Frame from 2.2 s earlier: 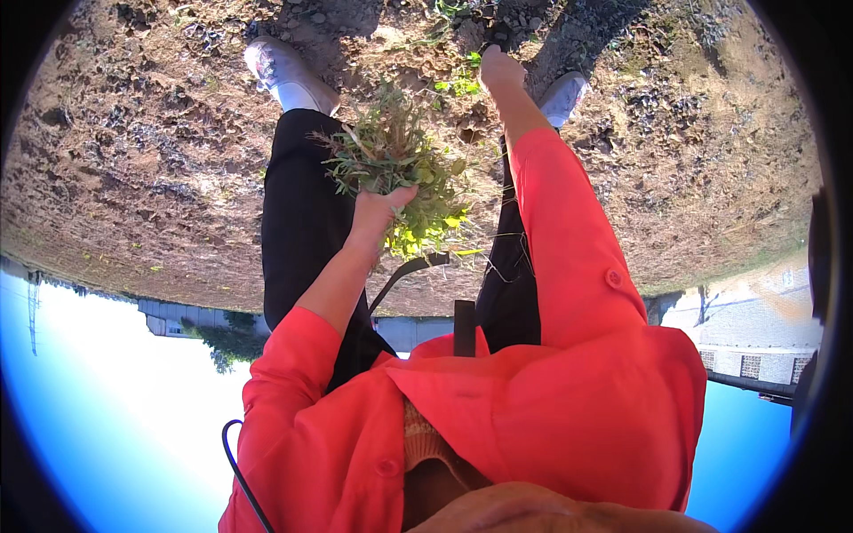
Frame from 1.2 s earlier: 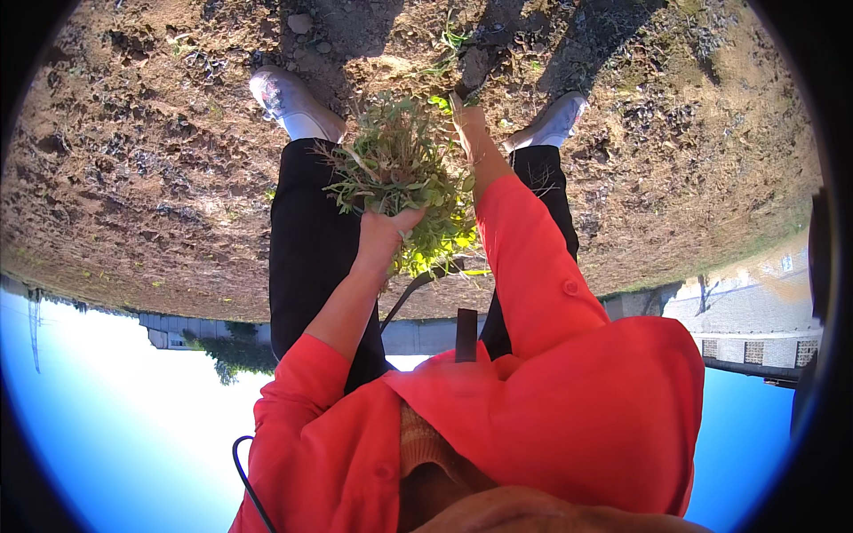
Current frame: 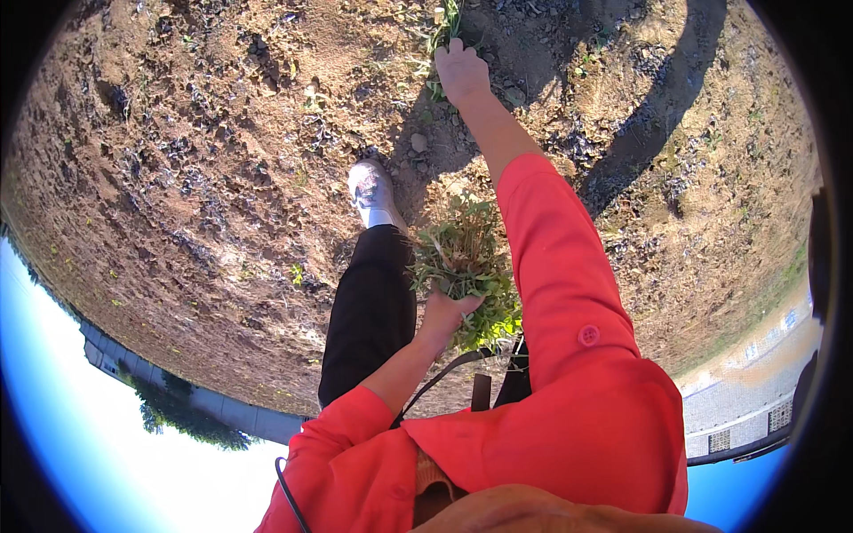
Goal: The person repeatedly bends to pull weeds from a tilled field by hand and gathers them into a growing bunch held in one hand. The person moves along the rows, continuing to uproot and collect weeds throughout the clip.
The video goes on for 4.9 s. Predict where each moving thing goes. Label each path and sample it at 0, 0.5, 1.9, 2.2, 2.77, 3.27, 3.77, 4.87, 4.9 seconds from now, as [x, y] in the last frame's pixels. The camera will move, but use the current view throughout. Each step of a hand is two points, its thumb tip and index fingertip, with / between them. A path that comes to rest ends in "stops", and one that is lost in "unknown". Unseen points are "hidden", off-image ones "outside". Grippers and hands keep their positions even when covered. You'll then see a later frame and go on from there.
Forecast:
right hand: [451, 70]/[449, 57] [486, 300]/[499, 283] unknown

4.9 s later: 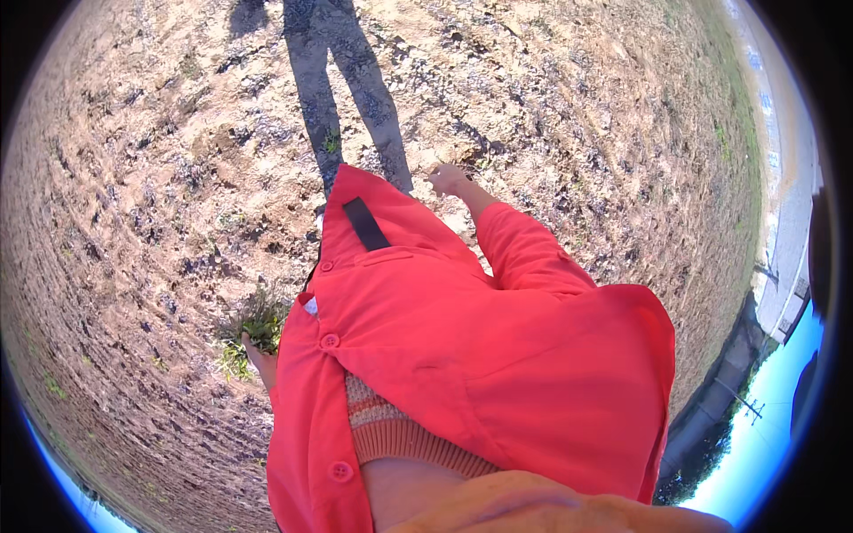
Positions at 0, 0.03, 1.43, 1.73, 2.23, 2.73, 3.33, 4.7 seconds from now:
large bunch of weeds: [256, 333] [248, 324] [284, 176] [289, 173] [321, 89] [399, 19] outside outside
small green weed: [329, 144] [329, 144] [360, 191] [361, 193] hidden hidden hidden hidden
left hand: [248, 335]/[255, 330] [239, 325]/[246, 320] [284, 181]/[282, 182] [288, 176]/[286, 178] [309, 79]/[316, 85] outside/[405, 2] outside outside
right hand: [435, 181]/[435, 187] [430, 174]/[430, 180] [334, 156]/[344, 155] [341, 152]/[345, 153] [343, 103]/[338, 105] [399, 44]/[394, 49] [520, 73]/[515, 78] [578, 33]/[576, 38]

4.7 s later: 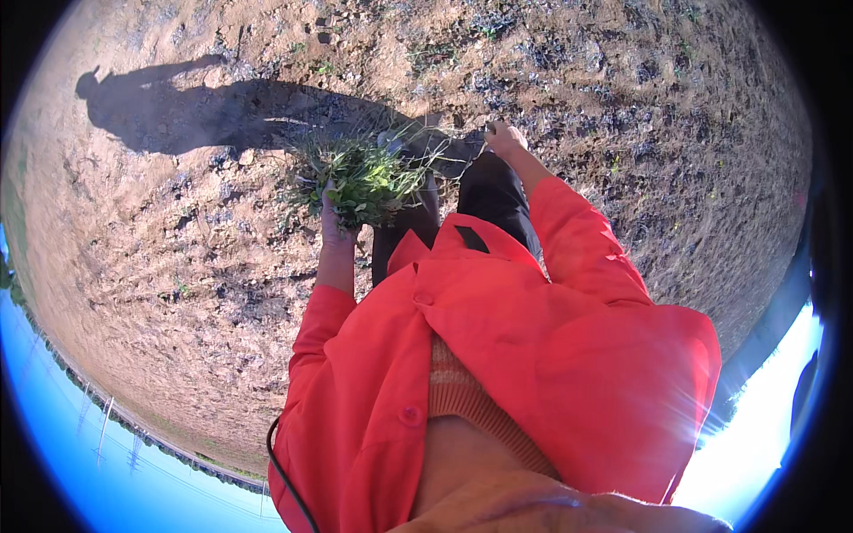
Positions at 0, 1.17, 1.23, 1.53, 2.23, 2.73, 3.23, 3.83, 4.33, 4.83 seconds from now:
large bunch of weeds: [360, 180] [423, 137] [421, 137] [425, 127] [333, 121] [206, 214] [316, 304] [297, 368] [290, 401] [380, 380]
small dark green weed: [428, 56] [425, 59] [419, 58] [416, 86] hidden hidden hidden hidden hidden hidden
left hand: [328, 186]/[346, 182] [431, 141]/[428, 143] [431, 141]/[428, 143] [422, 140]/[420, 139] [316, 160]/[322, 134] [207, 223]/[209, 200] [312, 317]/[315, 303] [304, 381]/[299, 362] [289, 398]/[288, 388] [375, 381]/[382, 371]
right hand: [485, 133]/[488, 127] [433, 68]/[436, 65] [425, 67]/[430, 65] [426, 96]/[430, 95] [369, 113]/[367, 118] [315, 45]/[317, 47] outside [247, 369]/[240, 375] [278, 386]/[278, 397] [198, 301]/[198, 293]

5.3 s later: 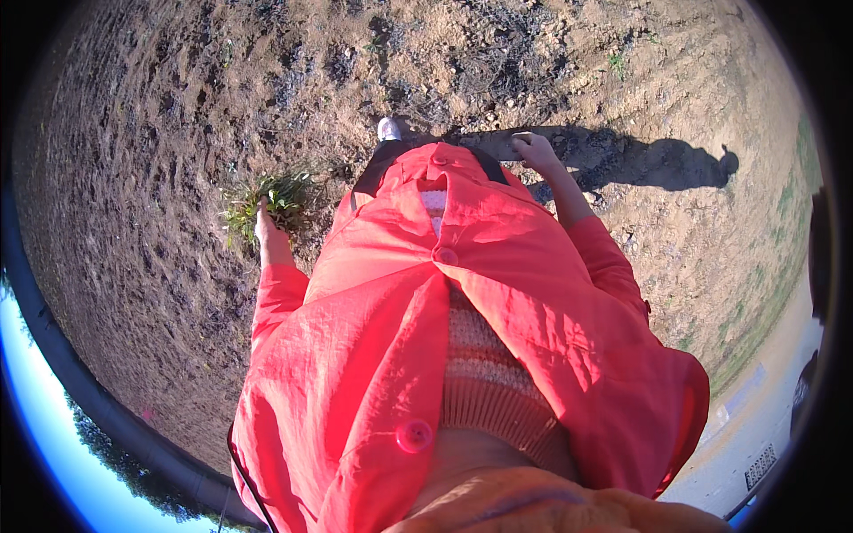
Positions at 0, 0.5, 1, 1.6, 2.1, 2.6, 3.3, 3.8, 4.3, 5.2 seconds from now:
large bunch of weeds: [271, 204] [289, 20] outside [375, 11] [381, 6] [381, 11] outside outside hidden hidden
left hand: [265, 198]/[273, 203] [288, 20]/[295, 25] outside [374, 11]/[375, 18] [384, 2]/[387, 8] [382, 12]/[382, 18] outside unknown
right hand: [517, 142]/[515, 140] [516, 116]/[513, 120] [497, 15]/[498, 19] outside outside outside [519, 80]/[521, 87] outside outside outside

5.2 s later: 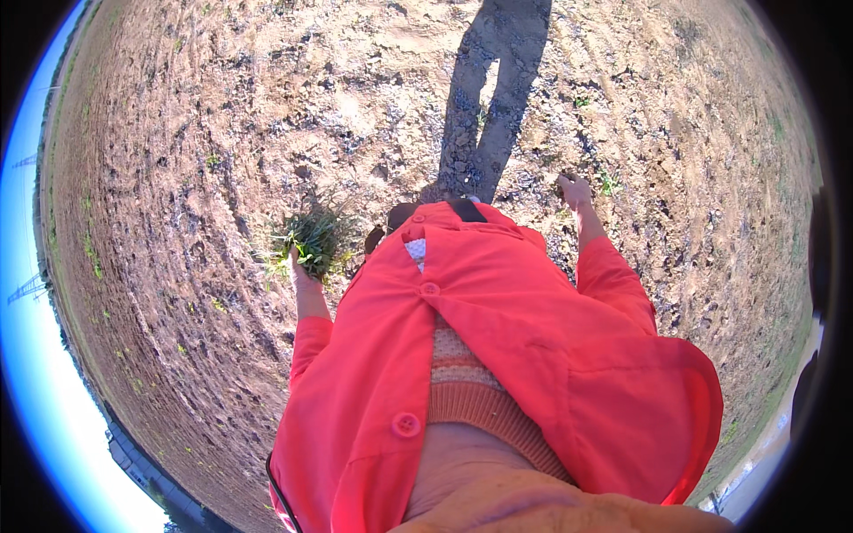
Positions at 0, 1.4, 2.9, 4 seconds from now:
large bunch of weeds: [308, 241] outside outside outside
wispy green-brown weed: [565, 175] [500, 8] outside outside
left hand: [294, 247]/[307, 243] outside outside/[380, 2] outside
right hand: [559, 179]/[566, 179] [499, 17]/[508, 23] outside outside

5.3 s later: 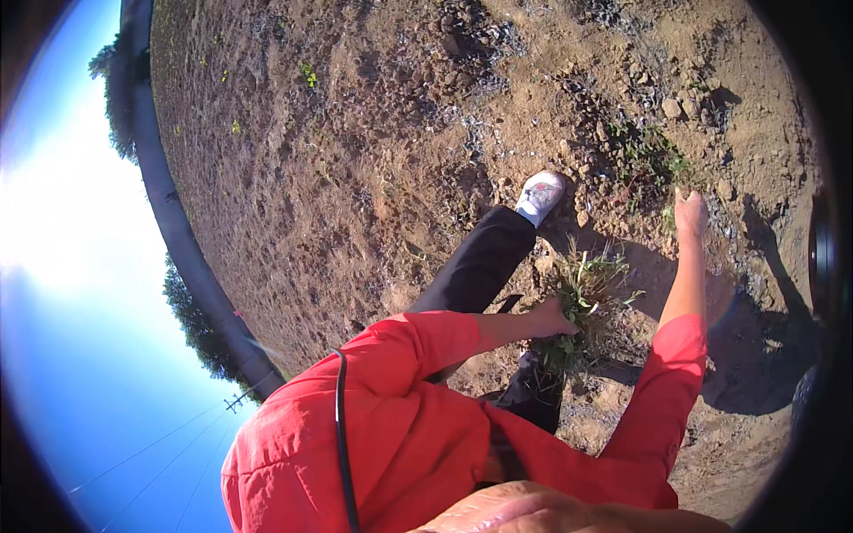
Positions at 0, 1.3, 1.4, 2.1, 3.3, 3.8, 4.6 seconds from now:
large bunch of weeds: [580, 304] [610, 274] [616, 275] hidden hidden hidden hidden
spreading reddish-green weed: [642, 156] [645, 249] [645, 250] hidden hidden hidden hidden
left hand: [574, 330]/[568, 302] [586, 307]/[588, 290] [593, 312]/[596, 291] unknown
right hand: [675, 185]/[683, 198] [646, 292]/[648, 288] [643, 304]/[645, 304] unknown

